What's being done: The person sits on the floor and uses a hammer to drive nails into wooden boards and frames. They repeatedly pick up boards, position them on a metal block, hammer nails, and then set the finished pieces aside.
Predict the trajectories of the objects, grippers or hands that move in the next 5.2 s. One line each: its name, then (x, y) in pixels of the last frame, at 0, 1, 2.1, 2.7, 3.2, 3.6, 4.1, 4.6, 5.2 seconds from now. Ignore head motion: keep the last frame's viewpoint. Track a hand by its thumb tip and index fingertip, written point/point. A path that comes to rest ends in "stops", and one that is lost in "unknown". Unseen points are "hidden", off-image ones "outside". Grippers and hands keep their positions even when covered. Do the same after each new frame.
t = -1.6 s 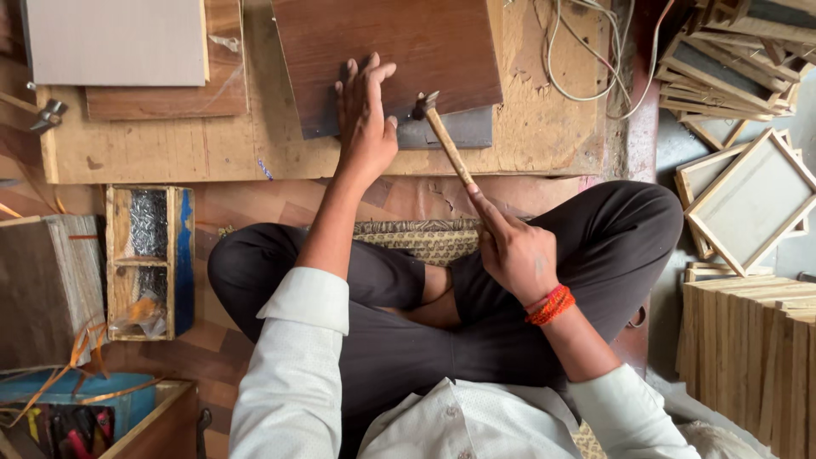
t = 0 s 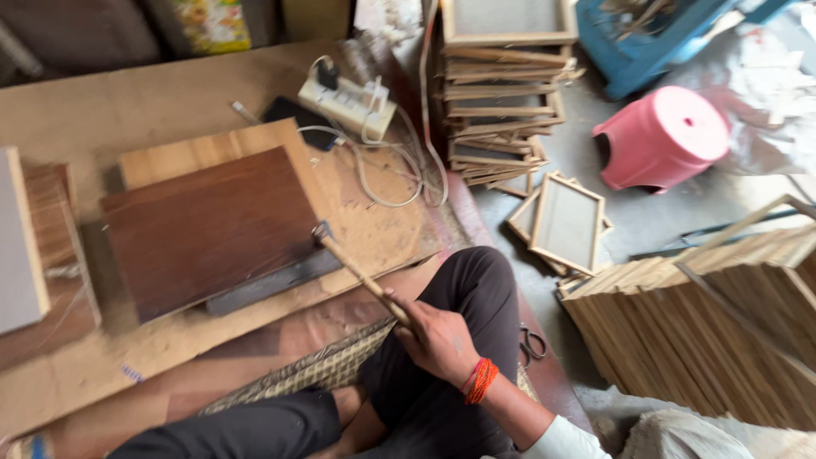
wooden-handled hammer: (366, 280) (359, 266) (371, 257) (362, 276) (387, 263) (390, 260) (354, 279) (333, 309) (352, 300)
right hand: (399, 333)/(389, 288) (396, 325)/(385, 292) (405, 318)/(398, 290) (401, 330)/(383, 295) (411, 328)/(413, 287) (412, 323)/(413, 280) (392, 333)/(381, 291) (374, 363)/(360, 320) (384, 357)/(377, 313)

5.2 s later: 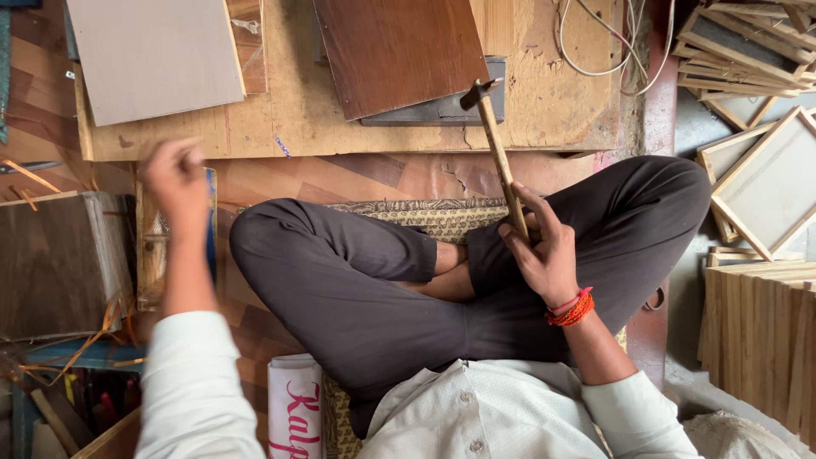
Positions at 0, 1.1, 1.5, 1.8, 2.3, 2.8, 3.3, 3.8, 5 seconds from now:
wooden-handled hammer: (500, 156) (473, 122) (483, 117) (474, 123) (490, 128) (457, 269) (434, 334) (460, 341) (460, 341)
reddish-brown framed board: (398, 32) (398, 32) (398, 32) (398, 32) (398, 32) (401, 0) outside outside (403, 161)
left hand: (202, 151)/(198, 135) (421, 99)/(417, 93) (417, 107)/(413, 47) (414, 108)/(404, 39) (420, 104)/(402, 33) (417, 111)/(425, 92) (345, 9)/outside (363, 58)/(360, 36) (242, 272)/(233, 266)
right hand: (504, 229)/(518, 182) (495, 200)/(497, 158) (501, 195)/(505, 156) (499, 199)/(497, 159) (497, 198)/(502, 164) (486, 317)/(471, 281) (514, 348)/(478, 328) (520, 317)/(529, 298) (462, 138)/(462, 116)

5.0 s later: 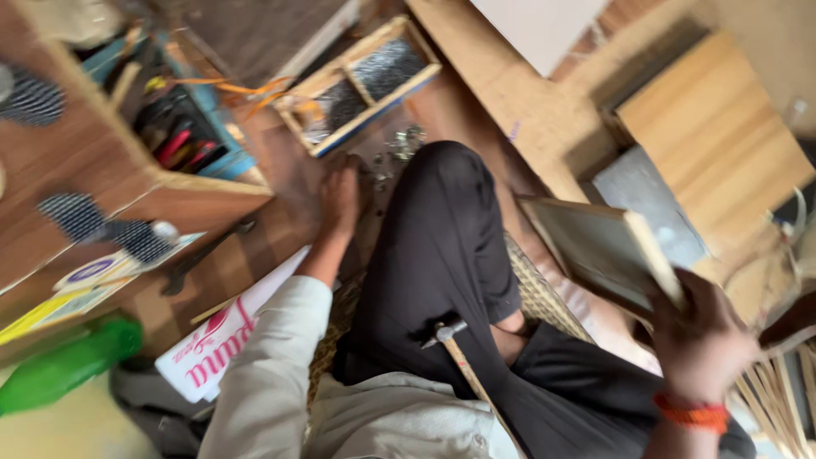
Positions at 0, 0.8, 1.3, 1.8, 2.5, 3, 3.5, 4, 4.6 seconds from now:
reddish-brown framed board: (602, 255) (691, 319) (663, 294) (667, 278) (656, 274) (653, 256) (799, 249) (687, 164) (690, 163)
left hand: (360, 170)/(361, 160) (658, 313)/(671, 301) (632, 262)/(649, 264) (646, 263)/(647, 263) (653, 255)/(664, 255) (483, 94)/(484, 77) (380, 94)/(392, 83) (389, 86)/(391, 80) (410, 53)/(411, 45)
right hand: (657, 288)/(678, 277) (659, 312)/(666, 310) (681, 288)/(691, 285) (681, 274)/(695, 269) (660, 295)/(692, 259) (665, 282)/(752, 248) outside (659, 262)/(672, 242) (513, 414)/(518, 387)

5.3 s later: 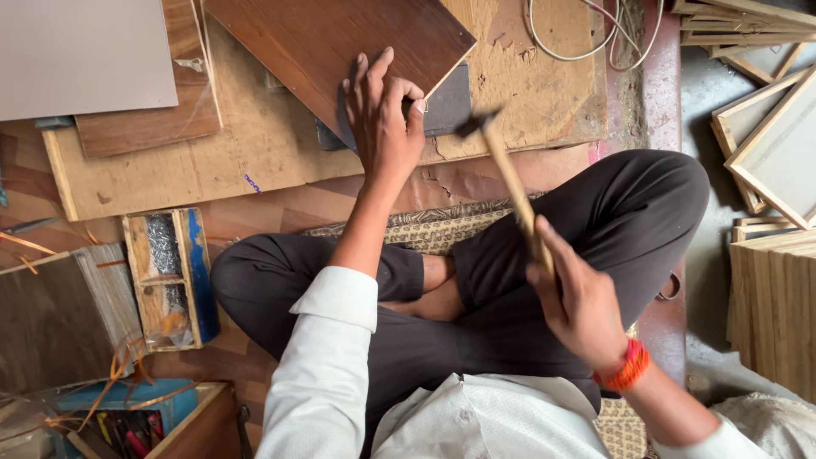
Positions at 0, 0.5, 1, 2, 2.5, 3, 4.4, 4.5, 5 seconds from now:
wooden-handled hammer: (515, 191) (483, 149) (473, 151) (468, 154) (522, 177) (472, 187) stops
reddish-brown framed board: (342, 45) (342, 45) (342, 45) (342, 45) (346, 34) outside (790, 140) stops
left hand: (419, 100)/(410, 100) (417, 103)/(409, 103) (405, 113)/(397, 60) (407, 110)/(398, 57) (376, 162)/(374, 149) (402, 201)/(428, 131) (380, 236)/(391, 207) (385, 236)/(396, 207) (379, 237)/(389, 211)
right hand: (532, 272)/(538, 228) (503, 215)/(502, 174) (502, 216)/(494, 180) (488, 230)/(486, 185) (515, 190)/(523, 138) (481, 122)/(478, 84) outside outside outside

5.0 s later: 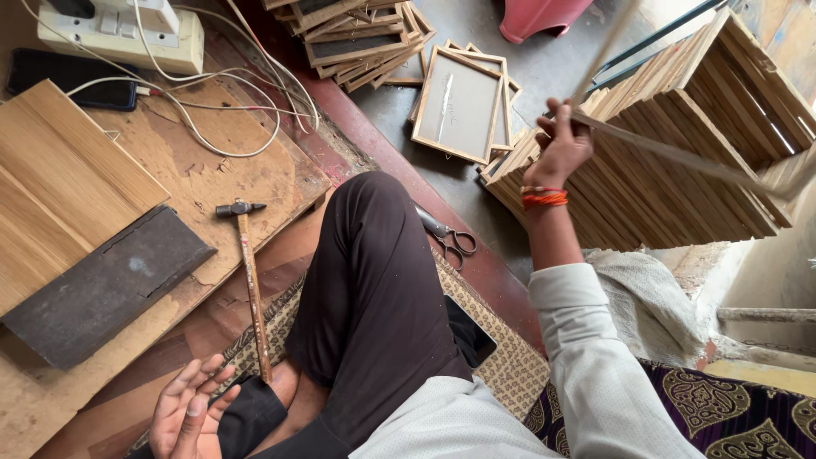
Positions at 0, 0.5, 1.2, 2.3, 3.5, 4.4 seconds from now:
empty wooden frame: (708, 77) (201, 193) (181, 353) (133, 437) (160, 381) (129, 367)
left hand: (197, 397)/(195, 364) (100, 416)/(89, 343) outside/(33, 438) outside outside outside
right hand: (567, 101)/(565, 97) (395, 184)/(370, 186) (351, 205)/(324, 207) (321, 266)/(293, 236) (324, 269)/(308, 260) (317, 269)/(292, 250)

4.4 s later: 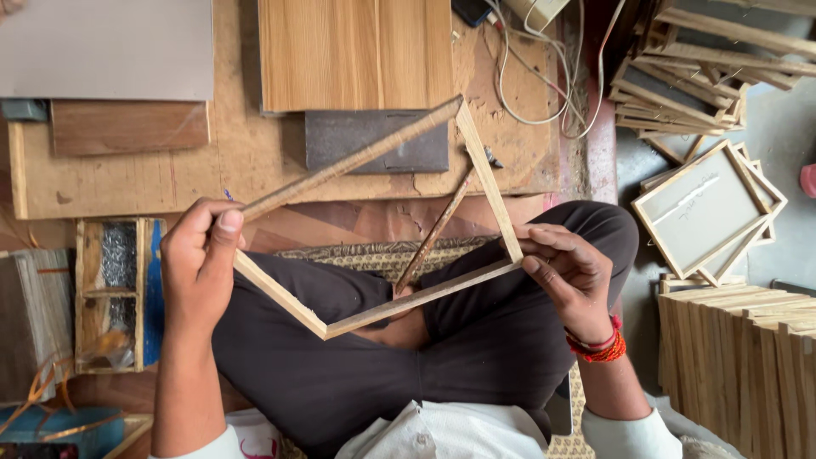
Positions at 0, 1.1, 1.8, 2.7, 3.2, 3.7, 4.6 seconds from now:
wooden-handled hammer: (441, 223) (453, 183) (437, 186) (402, 268) (401, 265) (386, 278) (402, 287)
empty wooden frame: (383, 223) (294, 74) (291, 72) (363, 70) stops
dark walnut-grain board: (15, 329) (15, 329) (15, 329) (15, 329) outside (12, 311) (362, 72)
left hand: (236, 210)/(242, 219) (245, 154)/(250, 141) (242, 163)/(253, 140) (17, 338)/outside outside (93, 334)/(85, 342) (267, 148)/(250, 124)
right hand: (528, 261)/(529, 232) (464, 252)/(473, 214) (458, 252)/(458, 216) (419, 290)/(406, 263) (413, 287)/(406, 261) (397, 287)/(386, 259) (459, 135)/(461, 101)

